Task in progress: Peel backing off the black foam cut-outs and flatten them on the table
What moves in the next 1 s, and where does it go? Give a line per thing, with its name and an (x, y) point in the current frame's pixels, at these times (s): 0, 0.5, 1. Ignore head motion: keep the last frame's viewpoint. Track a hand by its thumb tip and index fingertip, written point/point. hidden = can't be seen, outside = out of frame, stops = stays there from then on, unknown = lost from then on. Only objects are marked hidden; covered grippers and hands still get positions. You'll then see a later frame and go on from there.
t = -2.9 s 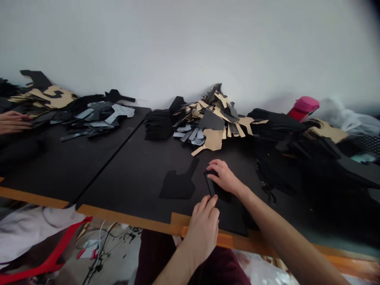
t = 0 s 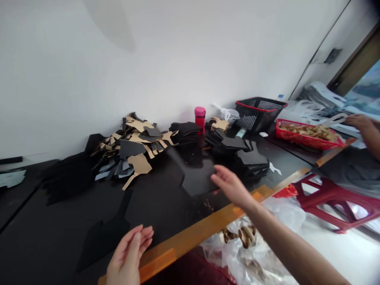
black foam cut-out with narrow tail: (196, 178) (255, 146) (237, 135)
right hand: (211, 177)/(210, 171) (266, 147)/(264, 144) (246, 136)/(244, 136)

